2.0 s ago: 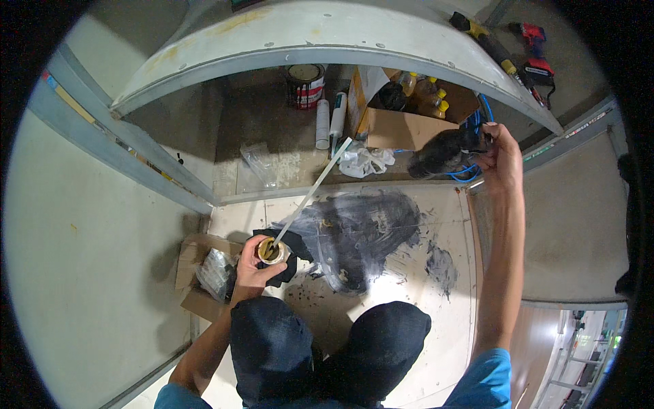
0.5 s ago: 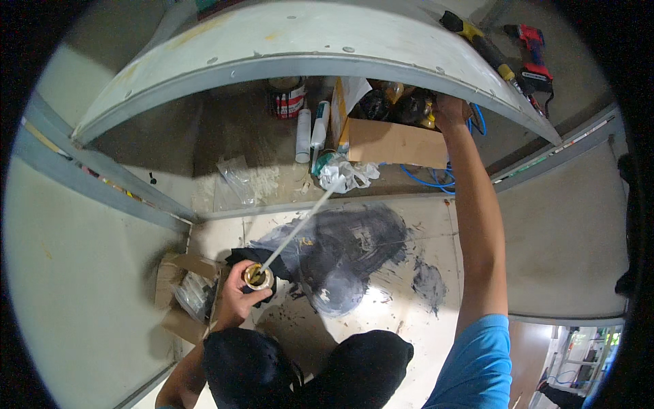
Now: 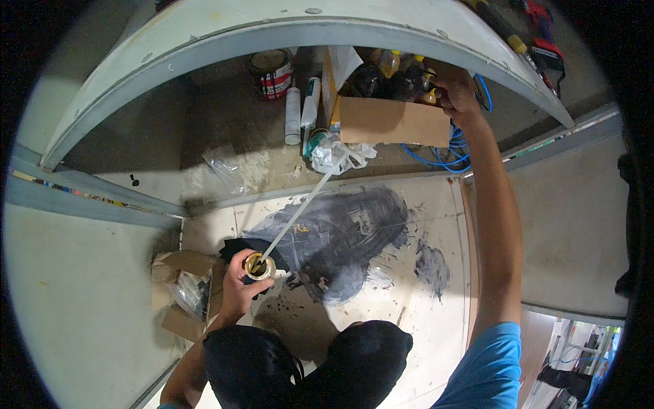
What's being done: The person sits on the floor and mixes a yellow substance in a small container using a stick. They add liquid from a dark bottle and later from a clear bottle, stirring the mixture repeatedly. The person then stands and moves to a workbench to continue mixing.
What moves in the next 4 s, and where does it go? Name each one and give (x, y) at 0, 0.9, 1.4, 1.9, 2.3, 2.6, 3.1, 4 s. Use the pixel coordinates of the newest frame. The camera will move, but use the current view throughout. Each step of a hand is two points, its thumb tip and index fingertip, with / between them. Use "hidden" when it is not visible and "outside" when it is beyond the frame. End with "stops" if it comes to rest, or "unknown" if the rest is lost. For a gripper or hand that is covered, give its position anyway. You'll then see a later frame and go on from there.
small round container of yellow mixture: (259, 267) (226, 255) (174, 313) (169, 406) (177, 402) (184, 400) outside hidden
long thin stirring stick: (298, 213) (261, 175) (182, 200) (131, 316) (142, 313) (170, 312) (183, 355) hidden
black rag: (238, 253) (238, 253) (242, 269) (222, 290) (234, 242) (248, 199) (276, 239) hidden
small cardboard box holding plastic bags: (186, 294) (186, 294) (186, 294) (180, 289) (196, 281) (217, 221) (224, 151) (224, 151)
left hand: (272, 281)/(257, 253) (241, 271)/(222, 240) (197, 329)/(165, 297) outside/(152, 389) outside/(162, 384) outside/(173, 384) outside unknown
right hand: (438, 76)/(432, 73) (356, 193)/(335, 207) (265, 280)/(262, 256) (216, 278)/(225, 255) (229, 269)/(232, 263) (246, 177)/(250, 169) (278, 221)/(297, 225) unknown

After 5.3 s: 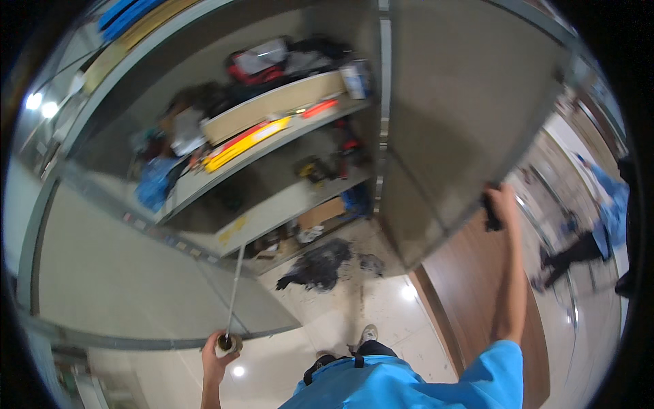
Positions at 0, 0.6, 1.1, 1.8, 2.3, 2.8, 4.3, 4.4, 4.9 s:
small round container of yellow mixture: (228, 345) (264, 266) (264, 263) (326, 246) (428, 186) (436, 143) (440, 107) (434, 107) (428, 108)
long thin stirring stick: (235, 289) (280, 203) (254, 198) (304, 171) (449, 137) (478, 122) (462, 105) (454, 106) (434, 103)
black rag: (492, 210) (422, 218) (351, 225) (350, 214) (463, 167) (460, 137) (447, 125) (434, 121) (423, 121)
grey metal cabinet door with latch: (465, 123) (327, 80) (292, 113) (405, 89) stops
plain grey metal cabinet door: (138, 276) (176, 225) (168, 181) (192, 182) (192, 182) hidden hidden hidden hidden
left hand: (239, 355)/(224, 334) (271, 281)/(261, 253) (276, 277)/(263, 250) (340, 261)/(323, 234) (428, 201)/(426, 175) (436, 152)/(437, 137) (446, 111)/(437, 104) (442, 111)/(431, 104) (436, 111)/(423, 105)
right hand: (487, 190)/(488, 194) (338, 208)/(357, 203) (334, 196)/(336, 191) (322, 204)/(330, 208) (455, 134)/(444, 145) (458, 123)/(456, 126) (448, 121)/(448, 121) (435, 118)/(435, 116) (425, 114)/(426, 109)

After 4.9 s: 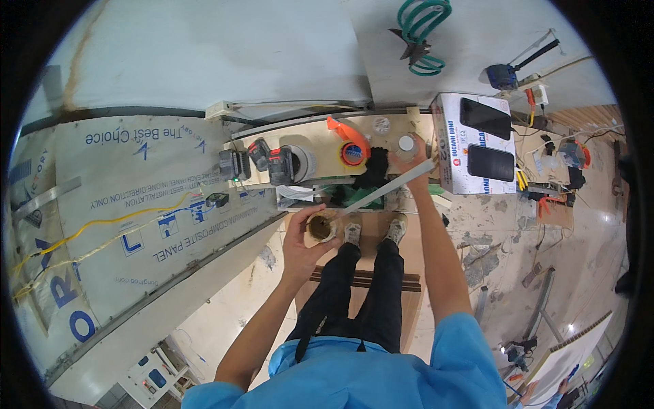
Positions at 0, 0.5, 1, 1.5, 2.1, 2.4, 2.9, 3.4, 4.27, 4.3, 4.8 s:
small round container of yellow mixture: (321, 227) (351, 213) (382, 256) (388, 267) (395, 273) (393, 275) (389, 280) (385, 279) (400, 167) (401, 165) (398, 159)
long thin stirring stick: (382, 190) (421, 207) (442, 299) (439, 311) (445, 311) (442, 310) (436, 313) (435, 306) (447, 166) (448, 166) (440, 158)
clear plastic bottle: (405, 150) (410, 280) (373, 342) (386, 347) (390, 349) (388, 350) (386, 356) (381, 343) (416, 227) (417, 226) (410, 217)
white bottle cap: (407, 143) (422, 235) (372, 284) (382, 288) (390, 291) (386, 292) (384, 295) (381, 286) (432, 226) (433, 225) (421, 214)
left hand: (337, 244)/(317, 209) (359, 229)/(348, 195) (387, 263)/(388, 239) (387, 272)/(394, 253) (394, 278)/(401, 259) (392, 281)/(398, 262) (388, 284)/(394, 266) (386, 286)/(390, 265) (407, 178)/(399, 157) (407, 176)/(399, 156) (399, 190)/(389, 161)
right hand: (392, 152)/(412, 134) (405, 281)/(417, 250) (382, 319)/(373, 312) (396, 317)/(381, 316) (400, 323)/(385, 322) (398, 326)/(383, 326) (397, 330)/(384, 331) (385, 325)/(385, 320) (405, 234)/(431, 217) (407, 234)/(432, 217) (398, 225)/(421, 208)

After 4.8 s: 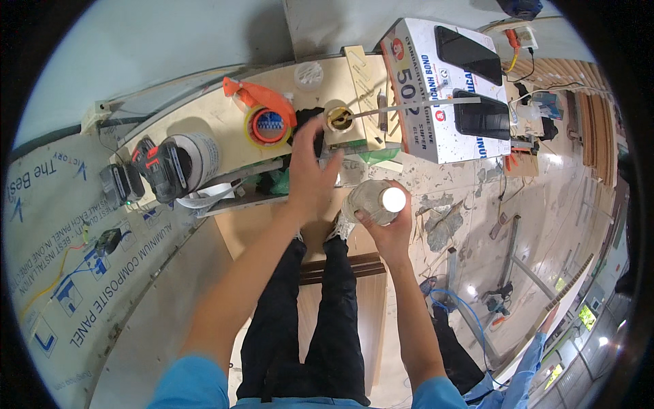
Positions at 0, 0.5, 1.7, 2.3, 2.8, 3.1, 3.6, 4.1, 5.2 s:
clear plastic bottle: (372, 202) (349, 199) (386, 191) (396, 180) (403, 172) (399, 170) (401, 170) (364, 179) (361, 203)
white bottle cap: (393, 199) (369, 178) (358, 129) (353, 122) (357, 117) (353, 117) (356, 115) (379, 135) (391, 201)
left hand: (346, 164)/(325, 124) (356, 234)/(339, 177) (393, 198)/(404, 181) (399, 179)/(416, 166) (407, 167)/(419, 156) (407, 165)/(415, 152) (412, 169)/(415, 160) (374, 213)/(355, 177) (355, 225)/(350, 181)
right hand: (354, 216)/(383, 185) (333, 234)/(368, 177) (373, 171)/(396, 160) (373, 157)/(394, 146) (379, 143)/(400, 146) (377, 137)/(395, 147) (385, 136)/(395, 146) (377, 190)/(375, 164) (396, 219)/(397, 189)

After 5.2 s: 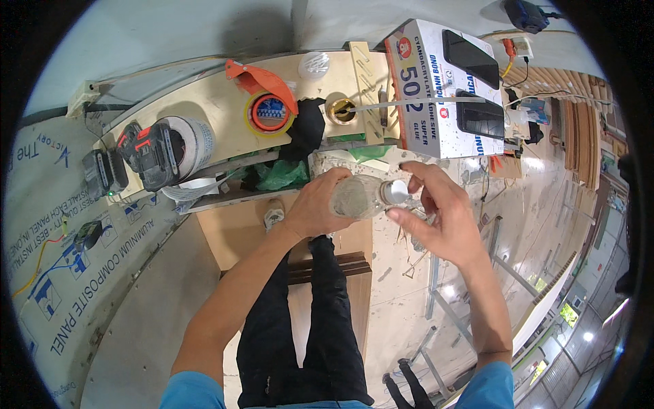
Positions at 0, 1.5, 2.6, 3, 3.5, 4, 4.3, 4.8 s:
clear plastic bottle: (360, 196) (322, 172) (318, 172) (317, 172) (316, 171) (321, 168) (326, 195) (324, 227)
white bottle cap: (399, 191) (401, 209) (396, 233) (401, 232) (394, 234) (425, 200) (412, 179) (361, 231)
left hand: (353, 220)/(349, 174) (334, 187)/(309, 166) (324, 190)/(303, 160) unknown
right hand: (403, 210)/(404, 180) (397, 218)/(386, 205) (369, 242)/(362, 228) (371, 242)/(365, 229) (368, 243)/(362, 229) (378, 215)/(384, 196) (376, 199)/(379, 174) (364, 236)/(366, 215)

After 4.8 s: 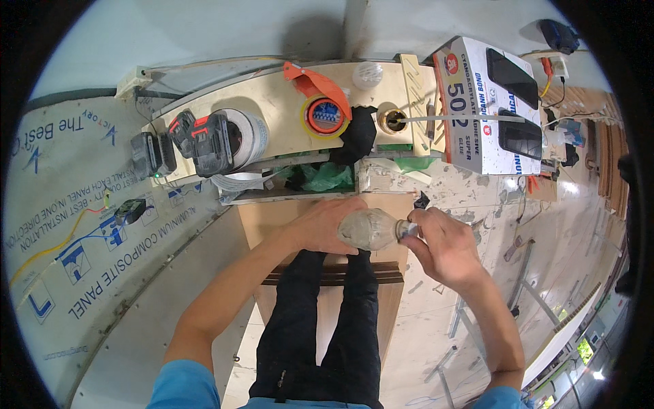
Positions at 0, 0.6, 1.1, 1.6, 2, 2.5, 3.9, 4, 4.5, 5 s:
small round container of yellow mixture: (391, 120) (391, 120) (391, 120) (391, 120) (391, 120) (391, 120) (459, 300) (472, 327) (498, 388) (520, 397)
long thin stirring stick: (460, 118) (460, 118) (460, 118) (460, 118) (460, 118) (460, 118) (553, 397) outside hidden hidden
black rag: (357, 136) (357, 136) (357, 136) (356, 134) (371, 186) (354, 171) (440, 306) (454, 334) (492, 395) (520, 401)
clear plastic bottle: (368, 229) (345, 267) (347, 209) (278, 128) stops
white bottle cap: (409, 231) (381, 272) (366, 201) (266, 124) (250, 133) stops
left hand: (352, 253)/(365, 210) (332, 293)/(360, 254) (348, 228)/(340, 184) (310, 128)/(262, 113) (298, 146)/(242, 139) (345, 164)/(353, 166) (447, 315)/(471, 269) (455, 339)/(488, 297) (478, 395)/(515, 370) (503, 405)/(533, 383)
right hand: (406, 240)/(410, 220) (406, 280)/(389, 260) (382, 194)/(406, 204) (355, 154)/(364, 133) (378, 177)/(377, 184) (363, 209)/(365, 191) (504, 345)/(500, 332) (513, 378)/(511, 368) outside outside

